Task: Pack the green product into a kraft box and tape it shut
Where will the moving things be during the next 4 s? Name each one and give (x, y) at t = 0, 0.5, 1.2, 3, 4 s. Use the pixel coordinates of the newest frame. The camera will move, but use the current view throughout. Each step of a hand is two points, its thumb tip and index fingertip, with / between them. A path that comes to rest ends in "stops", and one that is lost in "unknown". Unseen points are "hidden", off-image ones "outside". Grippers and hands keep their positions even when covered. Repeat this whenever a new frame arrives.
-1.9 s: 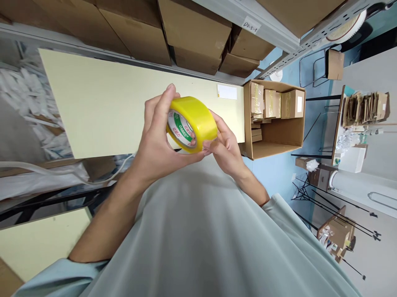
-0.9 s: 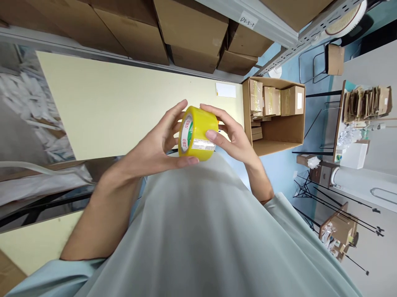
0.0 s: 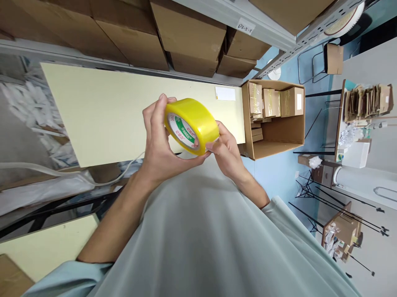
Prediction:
yellow packing tape roll: (192, 126) (194, 126) (197, 129) (202, 132) (206, 129)
left hand: (211, 157)/(163, 95) (211, 157)/(166, 96) (215, 161)/(173, 97) (217, 165)/(181, 100) (218, 163)/(187, 98)
right hand: (201, 134)/(200, 129) (201, 136)/(198, 127) (207, 142)/(202, 131) (210, 142)/(206, 136) (209, 137)/(207, 131)

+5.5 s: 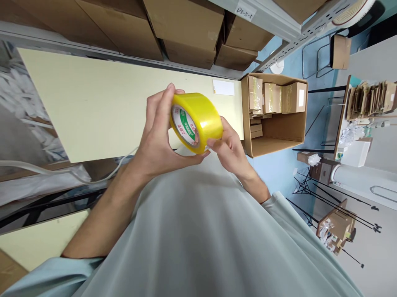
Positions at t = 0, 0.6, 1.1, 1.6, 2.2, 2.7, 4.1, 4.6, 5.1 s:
yellow packing tape roll: (195, 123) (196, 123) (195, 124) (194, 126) (194, 129) (199, 132) (191, 132) (200, 134) (196, 129)
left hand: (212, 160)/(173, 83) (211, 159)/(171, 83) (212, 159)/(172, 83) (210, 161)/(169, 87) (209, 163)/(170, 94) (213, 166)/(176, 96) (202, 169)/(173, 92) (211, 170)/(187, 94) (211, 166)/(183, 86)
right hand: (192, 129)/(197, 124) (197, 129)/(198, 126) (196, 132)/(196, 127) (192, 138)/(193, 128) (197, 138)/(190, 137) (204, 137)/(200, 132) (211, 156)/(204, 149) (214, 155)/(207, 151) (218, 146)/(212, 145)

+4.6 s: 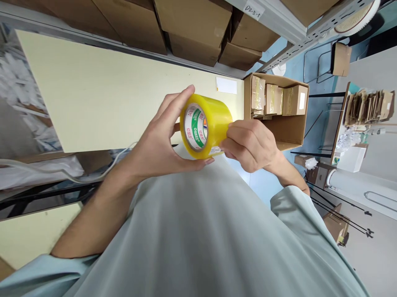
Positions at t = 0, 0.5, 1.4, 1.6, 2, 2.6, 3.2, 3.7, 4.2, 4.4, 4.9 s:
yellow packing tape roll: (205, 126) (201, 121) (198, 122) (194, 117) (195, 116) (196, 115) (203, 119) (205, 117) (215, 116) (212, 112) (215, 112)
left hand: (213, 164)/(195, 85) (214, 160)/(192, 76) (206, 160)/(192, 78) (205, 158)/(179, 71) (206, 159)/(182, 65) (206, 156)/(185, 70) (209, 159)/(193, 70) (209, 167)/(193, 64) (216, 164)/(203, 68) (217, 162)/(198, 61) (215, 158)/(199, 62)
right hand: (217, 149)/(210, 144) (223, 139)/(216, 138) (215, 144)/(214, 139) (215, 142)/(208, 134) (222, 135)/(214, 129) (217, 145)/(212, 134) (219, 144)/(212, 143) (233, 139)/(225, 133) unknown

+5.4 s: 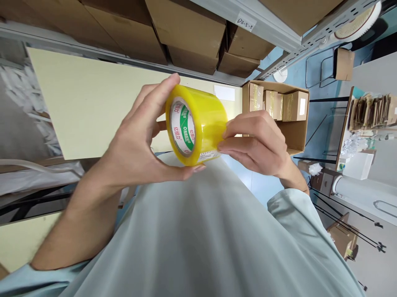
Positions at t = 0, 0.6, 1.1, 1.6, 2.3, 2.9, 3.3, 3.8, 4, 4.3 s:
yellow packing tape roll: (196, 125) (201, 121) (197, 117) (187, 116) (183, 126) (164, 120) (152, 133) (135, 128) (150, 133) (173, 140)
left hand: (186, 161)/(175, 78) (198, 179)/(180, 77) (204, 167)/(170, 74) (210, 166)/(151, 67) (196, 160)/(163, 96) (175, 151)/(159, 106) (169, 161)/(147, 111) (169, 152)/(115, 106) unknown
right hand: (223, 148)/(214, 143) (229, 147)/(216, 145) (210, 143)/(210, 138) (201, 149)/(206, 137) (179, 162)/(171, 158) (143, 185)/(144, 189) (111, 195)/(100, 198) (96, 196)/(96, 197) (99, 200)/(100, 202) (105, 194)/(101, 195)

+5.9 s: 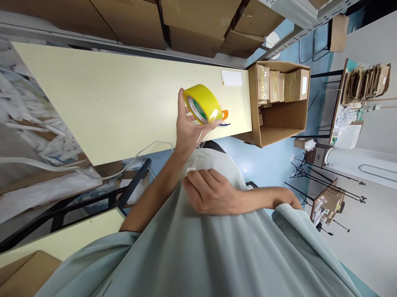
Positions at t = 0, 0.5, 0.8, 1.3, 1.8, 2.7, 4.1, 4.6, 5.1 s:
yellow packing tape roll: hidden (205, 106) (203, 108) (210, 108) (204, 105) (177, 117) (209, 98) (262, 123) (249, 122)
right hand: (191, 178)/(192, 182) (191, 182)/(189, 187) (183, 200)/(184, 204) (162, 193)/(160, 199) (145, 171)/(146, 183) (192, 109)/(184, 113) (203, 111)/(203, 113) (278, 115)/(258, 127) (266, 105)/(251, 127)

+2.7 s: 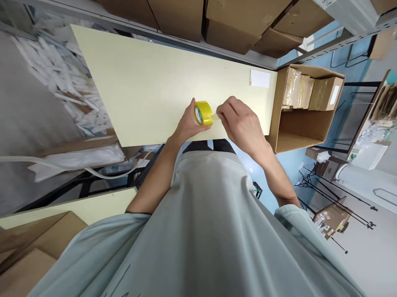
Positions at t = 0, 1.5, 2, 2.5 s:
yellow packing tape roll: (203, 113) (242, 102) (297, 141) (283, 137)
left hand: (212, 128)/(203, 106) (330, 106)/(316, 114) unknown
right hand: (225, 112)/(215, 115) (234, 114)/(232, 115) (319, 137)/(290, 142) (307, 124)/(281, 141)

